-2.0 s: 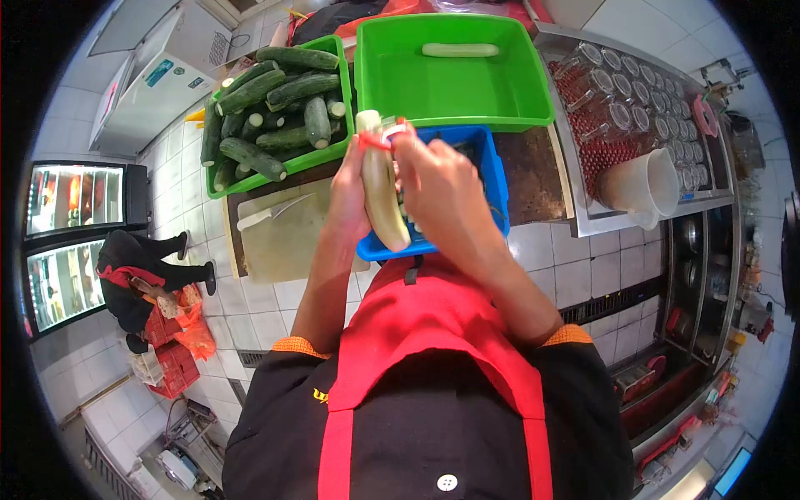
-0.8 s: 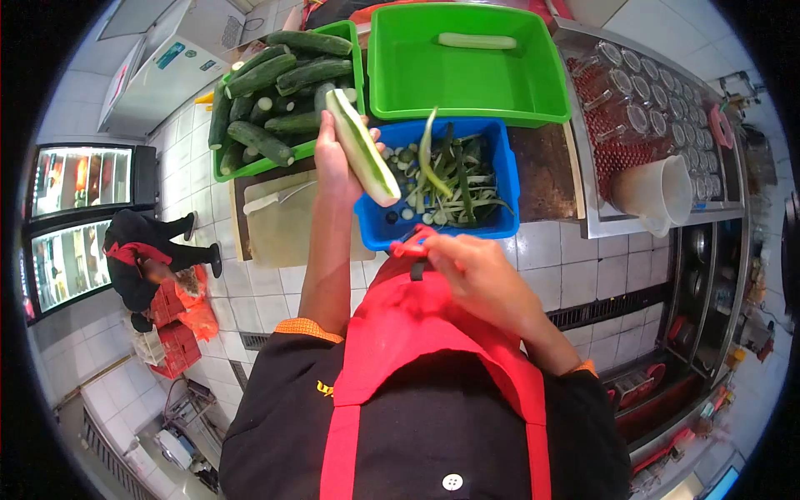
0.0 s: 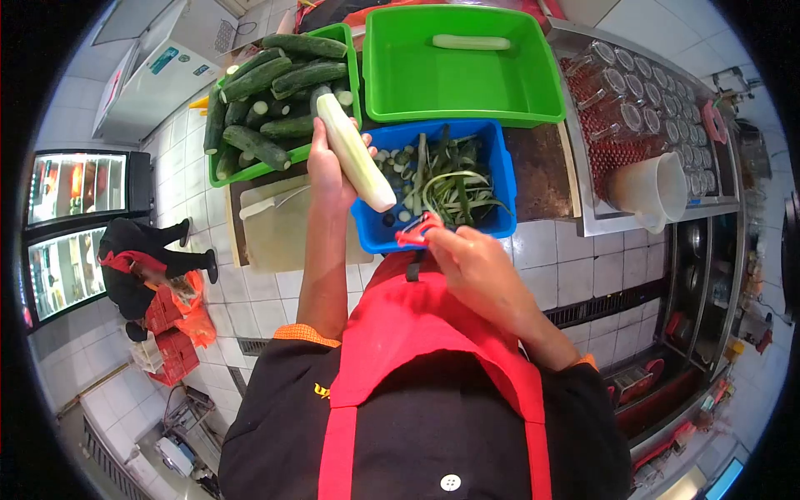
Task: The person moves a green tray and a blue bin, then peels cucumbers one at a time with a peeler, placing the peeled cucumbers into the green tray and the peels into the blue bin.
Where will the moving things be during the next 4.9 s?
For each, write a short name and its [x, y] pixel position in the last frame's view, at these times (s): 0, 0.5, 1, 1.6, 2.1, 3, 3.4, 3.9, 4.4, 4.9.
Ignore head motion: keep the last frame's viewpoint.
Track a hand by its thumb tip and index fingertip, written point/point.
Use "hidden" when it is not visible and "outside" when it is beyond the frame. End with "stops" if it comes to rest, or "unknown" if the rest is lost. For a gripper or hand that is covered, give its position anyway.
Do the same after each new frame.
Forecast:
red peeler: [419, 231] [408, 115] [520, 125] [543, 174] [489, 164] [424, 124] [425, 202] [484, 214] [486, 210] [459, 198]
slender peeled cucumber: [355, 152] [391, 183] [454, 197] [464, 196] [420, 172] [405, 166] [361, 132] [421, 74] [466, 54] [466, 54]
left hand: [311, 117]/[348, 114] [368, 119]/[390, 128] [276, 118]/[284, 117] [463, 213]/[472, 183] [439, 149]/[437, 148] [379, 118]/[416, 122] [324, 101]/[357, 90] [388, 47]/[406, 52] [275, 125]/[233, 140] [245, 142]/[278, 136]
right hand: [438, 245]/[435, 240] [426, 139]/[421, 119] [522, 142]/[519, 135] [553, 191]/[542, 183] [493, 177]/[493, 165] [437, 149]/[432, 136] [441, 220]/[436, 207] [492, 215]/[493, 214] [499, 216]/[496, 213] [476, 207]/[467, 201]

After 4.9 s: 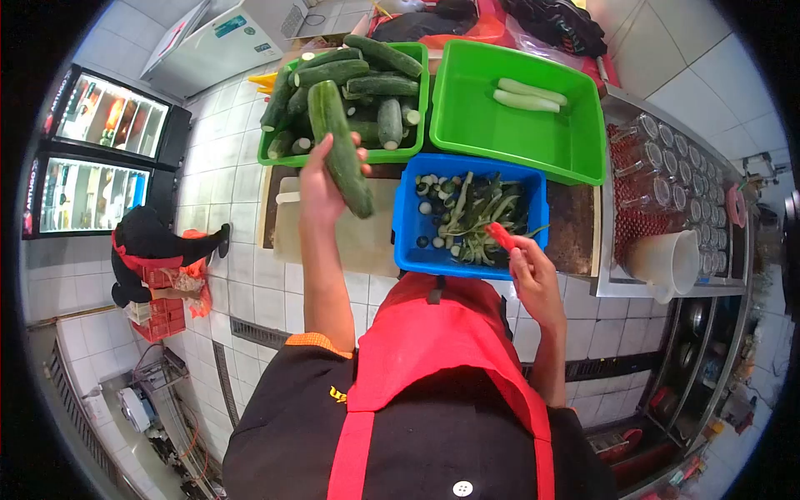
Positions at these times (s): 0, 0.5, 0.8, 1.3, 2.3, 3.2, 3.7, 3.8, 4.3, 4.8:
red peeler: [501, 236] [507, 131] [506, 132] [475, 229] [441, 244] [448, 225] [494, 129] [474, 168] [502, 221] [507, 149]
thick cucumber: [340, 147] [475, 193] [476, 190] [441, 141] [409, 144] [417, 156] [481, 204] [467, 187] [454, 172] [484, 194]
left hand: [320, 129]/[351, 134] [434, 146]/[466, 152] [437, 144]/[467, 152] [395, 105]/[435, 108] [369, 111]/[406, 103] [379, 120]/[421, 128] [451, 141]/[479, 151] [432, 134]/[463, 142] [417, 112]/[454, 133] [450, 135]/[480, 154]
right hand: [515, 248]/[507, 241] [515, 177]/[519, 147] [520, 166]/[521, 140] [489, 252]/[489, 239] [463, 259]/[459, 243] [465, 249]/[465, 243] [509, 156]/[506, 140] [491, 193]/[487, 184] [519, 240]/[517, 227] [516, 180]/[517, 162]

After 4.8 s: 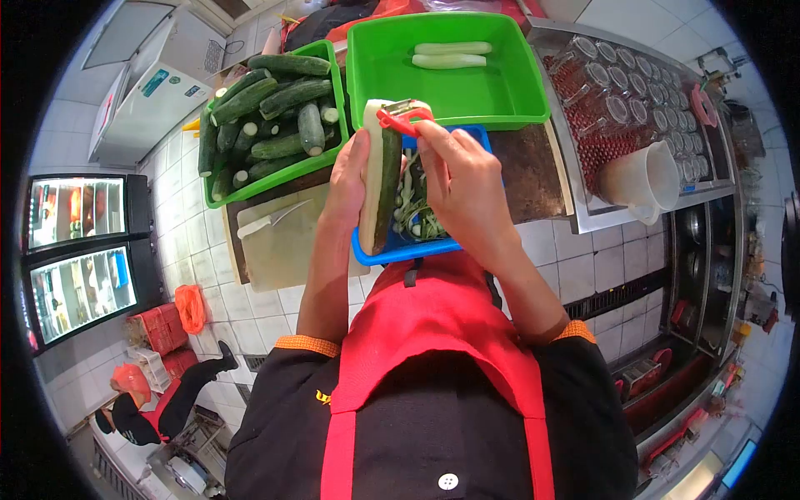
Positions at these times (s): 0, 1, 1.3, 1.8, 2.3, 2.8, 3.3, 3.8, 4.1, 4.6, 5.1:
red peeler: [404, 119] [388, 161] [392, 234] [391, 230] [444, 185] [405, 132] [418, 222] [403, 139] [395, 117] [379, 234] [394, 119]
thick cucumber: [380, 177] [369, 176] [332, 156] [339, 159] [351, 166] [384, 181] [339, 160] [376, 177] [376, 184] [320, 153] [371, 172]
left hand: [352, 125]/[393, 132] [339, 125]/[375, 124] [284, 130]/[324, 117] [295, 126]/[334, 117] [310, 129]/[350, 121] [351, 134]/[389, 130] [292, 134]/[328, 120] [341, 122]/[383, 126] [347, 131]/[387, 136] [271, 120]/[307, 105] [339, 115]/[386, 129]
right hand: [425, 148]/[420, 129] [409, 178]/[404, 167] [411, 253]/[405, 241] [415, 244]/[409, 236] [466, 180]/[450, 184] [427, 152]/[419, 135] [433, 234]/[431, 222] [423, 155]/[429, 144] [413, 134]/[418, 124] [398, 243]/[403, 240] [413, 136]/[418, 126]

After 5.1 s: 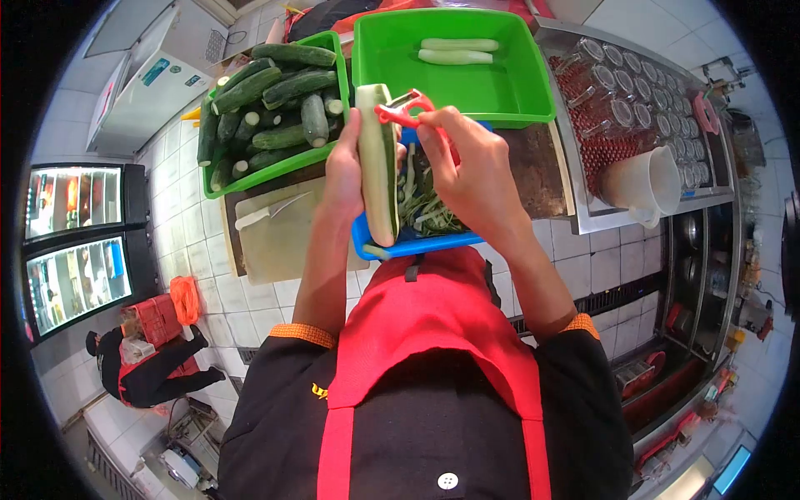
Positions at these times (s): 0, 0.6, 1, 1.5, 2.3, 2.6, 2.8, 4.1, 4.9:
red peeler: [405, 111] [390, 158] [414, 161] [404, 217] [461, 140] [431, 136] [436, 128] [392, 185] [409, 101]
thick cucumber: [378, 165] [372, 163] [353, 139] [346, 143] [362, 183] [379, 191] [384, 187] [361, 160] [386, 169]
left hand: [346, 106]/[394, 122] [336, 111]/[375, 115] [311, 95]/[352, 88] [301, 100]/[343, 99] [331, 118]/[387, 129] [355, 133]/[393, 140] [392, 144]/[402, 136] [319, 109]/[358, 107] [361, 110]/[389, 114]
right hand: [424, 129]/[429, 120] [409, 176]/[415, 173] [437, 177]/[439, 173] [423, 221]/[422, 215] [485, 159]/[488, 128] [455, 156]/[452, 143] [462, 147]/[454, 133] [418, 201]/[411, 181] [430, 123]/[431, 111]

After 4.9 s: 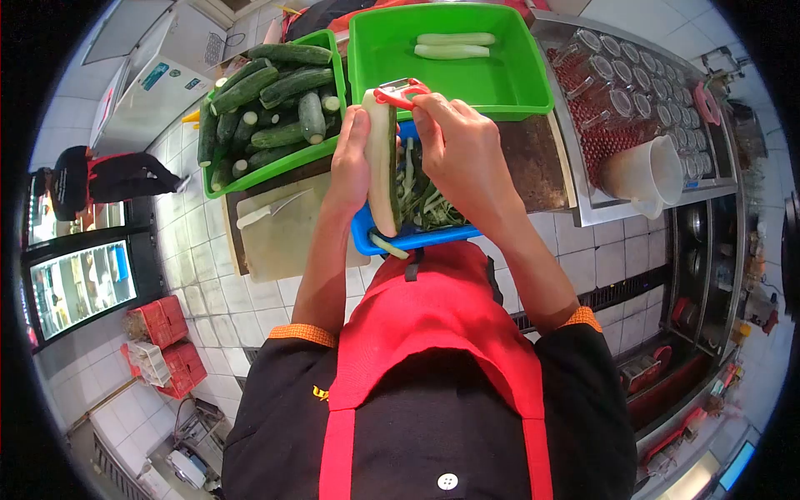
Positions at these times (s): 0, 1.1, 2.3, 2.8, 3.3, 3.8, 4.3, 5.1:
red peeler: [401, 94] [397, 166] [394, 85] [418, 188] [453, 210] [375, 237] [470, 151] [426, 155]
thick cucumber: [381, 162] [366, 144] [380, 152] [345, 127] [366, 111] [463, 63] stops
long dark green cucumber: [311, 116] [311, 116] [311, 116] [311, 116] [311, 116] [311, 116] [311, 116] [319, 159]
left hand: [355, 105]/[383, 108] [319, 103]/[356, 101] [342, 85]/[385, 92] [289, 102]/[332, 98] [308, 84]/[336, 76] [399, 54]/[413, 62] [266, 101]/[264, 111] [296, 163]/[343, 145]
right hand: [422, 115]/[424, 103] [417, 179]/[413, 173] [413, 103]/[413, 96] [437, 205]/[435, 194] [466, 219]/[468, 207] [393, 251]/[378, 219] [465, 171]/[474, 136] [442, 173]/[438, 165]

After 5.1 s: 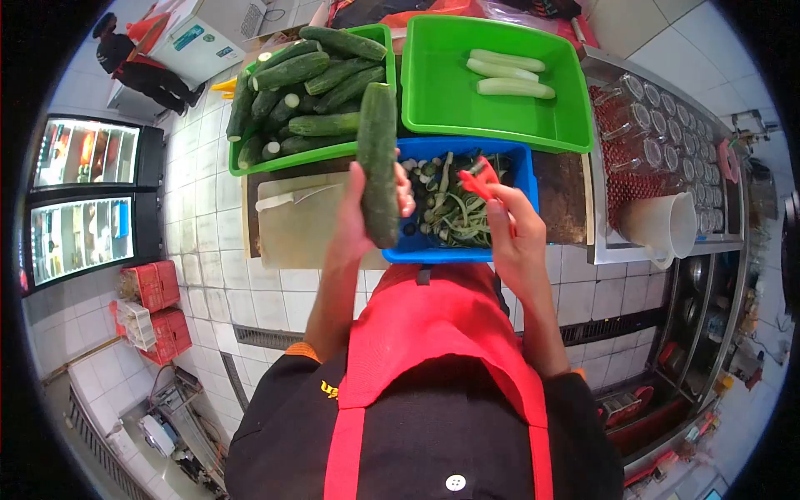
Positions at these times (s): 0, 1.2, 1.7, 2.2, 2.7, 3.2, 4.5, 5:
red peeler: [479, 180] [478, 170] [478, 94] [451, 213] [466, 81] [447, 200] [442, 164] [477, 127]
long dark green cucumber: [378, 165] [426, 147] [435, 167] [377, 122] [427, 155] [383, 115] [405, 157] [428, 163]
left hand: [349, 162]/[400, 154] [403, 111]/[447, 120] [420, 133]/[450, 132] [343, 99]/[381, 83] [404, 121]/[428, 115] [351, 90]/[400, 97] [375, 109]/[424, 123] [403, 115]/[446, 128]
right hand: [492, 201]/[488, 192] [495, 194]/[501, 180] [497, 122]/[498, 107] [468, 235]/[468, 225] [480, 111]/[484, 95] [465, 223]/[466, 217] [461, 185]/[465, 179] [498, 162]/[501, 152]

